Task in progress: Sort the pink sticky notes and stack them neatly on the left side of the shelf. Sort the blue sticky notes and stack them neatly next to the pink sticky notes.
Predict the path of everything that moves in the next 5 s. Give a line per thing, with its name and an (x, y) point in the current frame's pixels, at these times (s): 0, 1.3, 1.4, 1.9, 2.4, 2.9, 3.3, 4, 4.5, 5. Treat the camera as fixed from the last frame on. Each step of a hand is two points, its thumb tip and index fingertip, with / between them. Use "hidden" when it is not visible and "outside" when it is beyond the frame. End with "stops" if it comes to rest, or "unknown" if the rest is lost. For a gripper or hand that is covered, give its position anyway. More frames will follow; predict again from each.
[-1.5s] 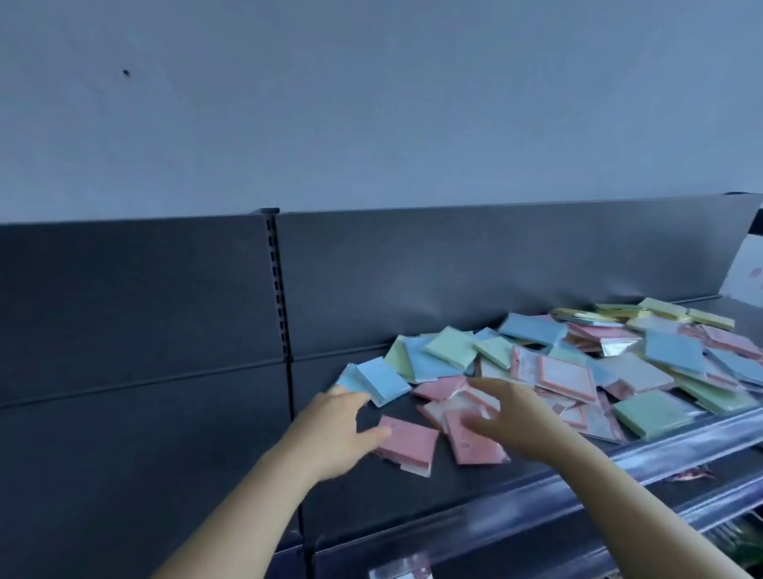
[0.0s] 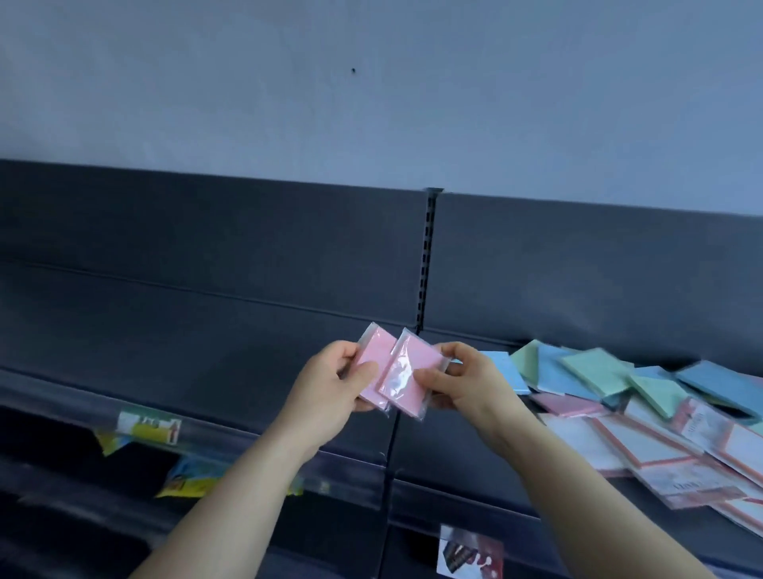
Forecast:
pink sticky note pad: (374, 361) outside outside outside outside outside hidden hidden hidden hidden
pink sticky note pad: (411, 374) (67, 306) (63, 304) (25, 295) outside outside stops
left hand: (368, 365)/(375, 355) outside outside outside outside outside outside (70, 296)/(101, 285) (224, 350)/(251, 337) (396, 346)/(408, 338)
right hand: (415, 375)/(423, 359) (80, 309)/(90, 296) (75, 306)/(85, 294) (38, 297)/(54, 292) outside/(29, 279) outside/(10, 286) (1, 278)/(31, 277) (102, 329)/(142, 310) (272, 413)/(323, 391) (464, 404)/(496, 389)

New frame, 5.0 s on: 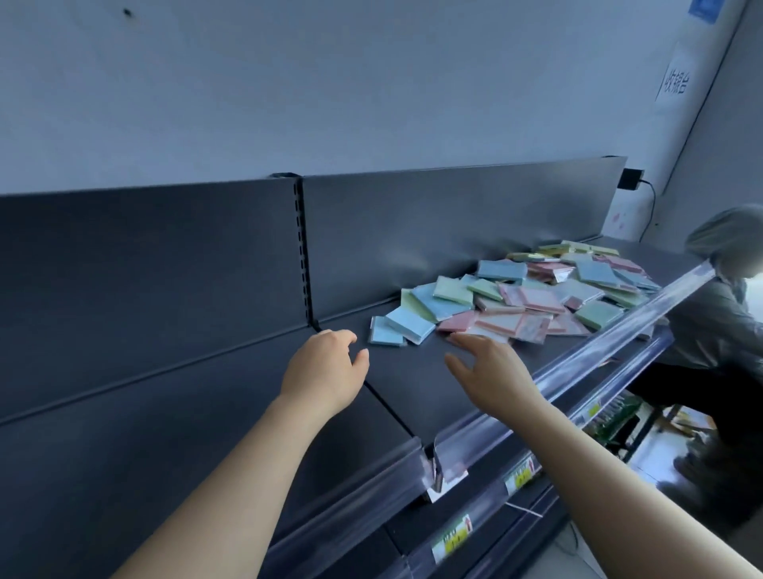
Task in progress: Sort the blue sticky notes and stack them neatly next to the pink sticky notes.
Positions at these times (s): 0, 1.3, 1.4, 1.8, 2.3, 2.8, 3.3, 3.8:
small blue sticky note pad: (384, 333) (345, 360) (346, 355) (275, 385) outside outside outside outside
small blue sticky note pad: (410, 322) (373, 327) (372, 323) (300, 328) outside outside outside outside
left hand: (361, 342)/(354, 331) (328, 358)/(328, 346) (332, 351)/(324, 343) (245, 379)/(249, 379) outside outside outside unknown
right hand: (447, 353)/(451, 330) (376, 327)/(377, 321) (377, 324)/(373, 318) (308, 330)/(300, 324) outside outside outside outside

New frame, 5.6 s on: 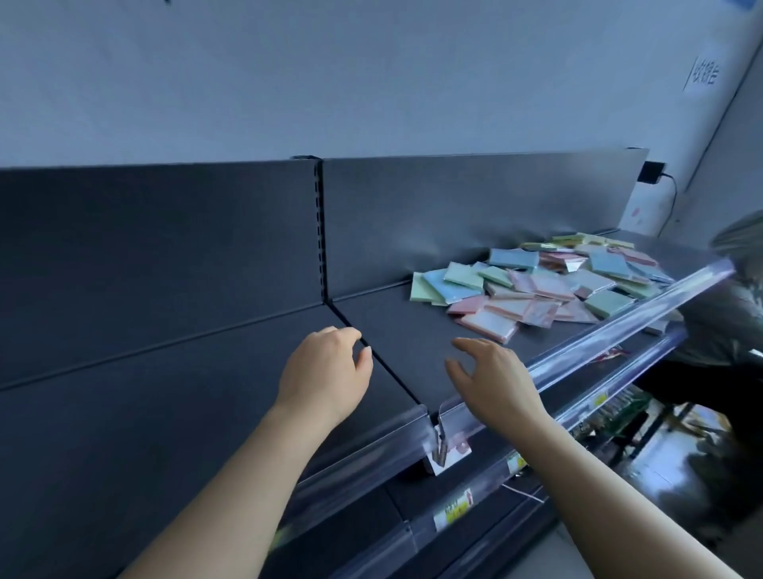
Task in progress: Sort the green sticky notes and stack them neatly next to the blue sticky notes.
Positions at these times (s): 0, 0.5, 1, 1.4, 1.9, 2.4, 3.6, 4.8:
large blue sticky note pad: (449, 286) (449, 286) (451, 282) (452, 279) (429, 276) (318, 321) outside outside
green sticky note pad: (465, 276) (465, 276) (464, 273) (467, 267) (436, 265) (341, 294) outside outside
left hand: (364, 338)/(359, 332) (415, 283)/(416, 287) (430, 275)/(430, 275) (450, 273)/(435, 267) (413, 286)/(416, 274) (283, 330)/(267, 315) outside outside
right hand: (452, 353)/(454, 339) (487, 290)/(485, 281) (477, 282)/(471, 285) (481, 281)/(475, 278) (445, 278)/(439, 269) (358, 305)/(342, 289) outside outside

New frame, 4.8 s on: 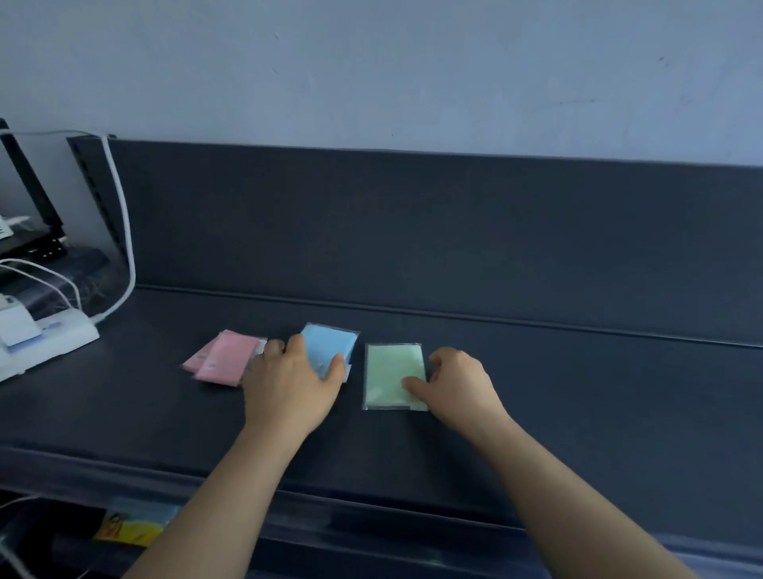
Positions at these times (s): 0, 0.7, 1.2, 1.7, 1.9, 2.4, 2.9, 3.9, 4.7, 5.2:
large blue sticky note pad: (327, 351) (310, 355) stops
green sticky note pad: outside outside outside outside outside outside outside outside outside (649, 392)
green sticky note pad: outside outside outside outside outside outside outside outside outside (672, 388)
left hand: (333, 355)/(298, 344) (559, 370)/(546, 345) outside outside outside outside outside outside outside (619, 397)/(594, 370)
right hand: (412, 378)/(431, 378) (651, 397)/(657, 365) outside outside outside outside outside outside outside (651, 403)/(635, 394)

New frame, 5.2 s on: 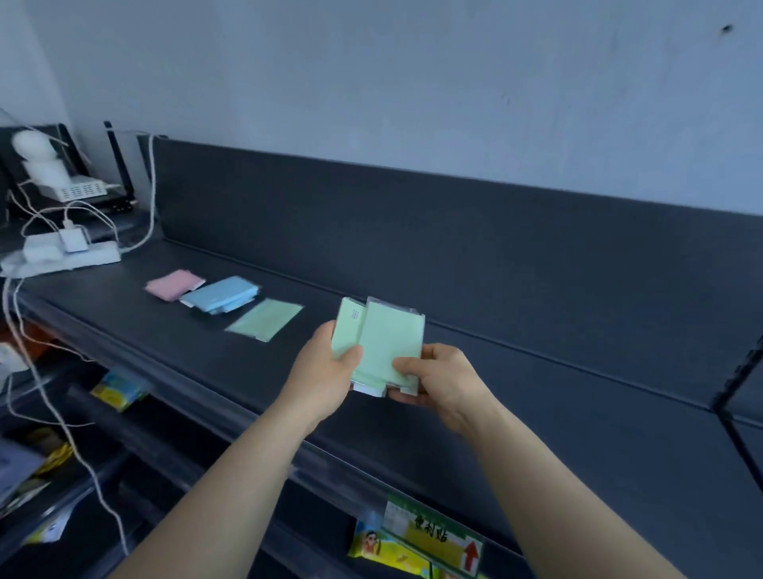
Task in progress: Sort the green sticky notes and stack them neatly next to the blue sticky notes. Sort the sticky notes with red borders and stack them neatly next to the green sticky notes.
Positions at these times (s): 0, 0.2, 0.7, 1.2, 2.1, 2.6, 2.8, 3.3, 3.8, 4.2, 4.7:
green sticky note pad: (349, 334) (317, 328) (250, 312) (239, 316) (233, 322) stops
green sticky note pad: (391, 346) (358, 338) (286, 313) (273, 314) stops
left hand: (354, 345)/(354, 326) (322, 332)/(307, 318) (248, 306)/(249, 288) (232, 314)/(231, 314) (393, 342)/(396, 347) (748, 498)/(726, 489) outside outside outside outside outside
right hand: (394, 364)/(397, 359) (358, 351)/(363, 349) (291, 320)/(285, 313) (275, 318)/(288, 329) (438, 374)/(459, 355) outside outside outside outside outside outside

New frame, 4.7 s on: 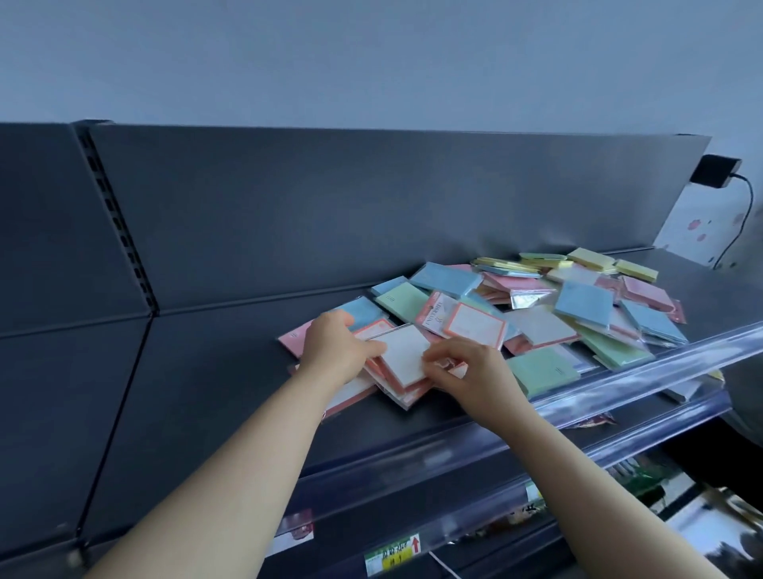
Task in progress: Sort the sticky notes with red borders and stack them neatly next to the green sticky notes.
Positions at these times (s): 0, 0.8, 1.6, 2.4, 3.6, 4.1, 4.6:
white note pack with orange-red frame: (393, 382) (230, 340) outside outside outside outside outside
white note pack with red backing: (403, 355) (284, 333) outside outside outside outside outside
left hand: (386, 345)/(361, 329) (224, 321)/(237, 337) outside outside outside outside outside
right hand: (425, 367)/(423, 361) (298, 348)/(326, 326) outside outside outside outside (69, 459)/(124, 443)

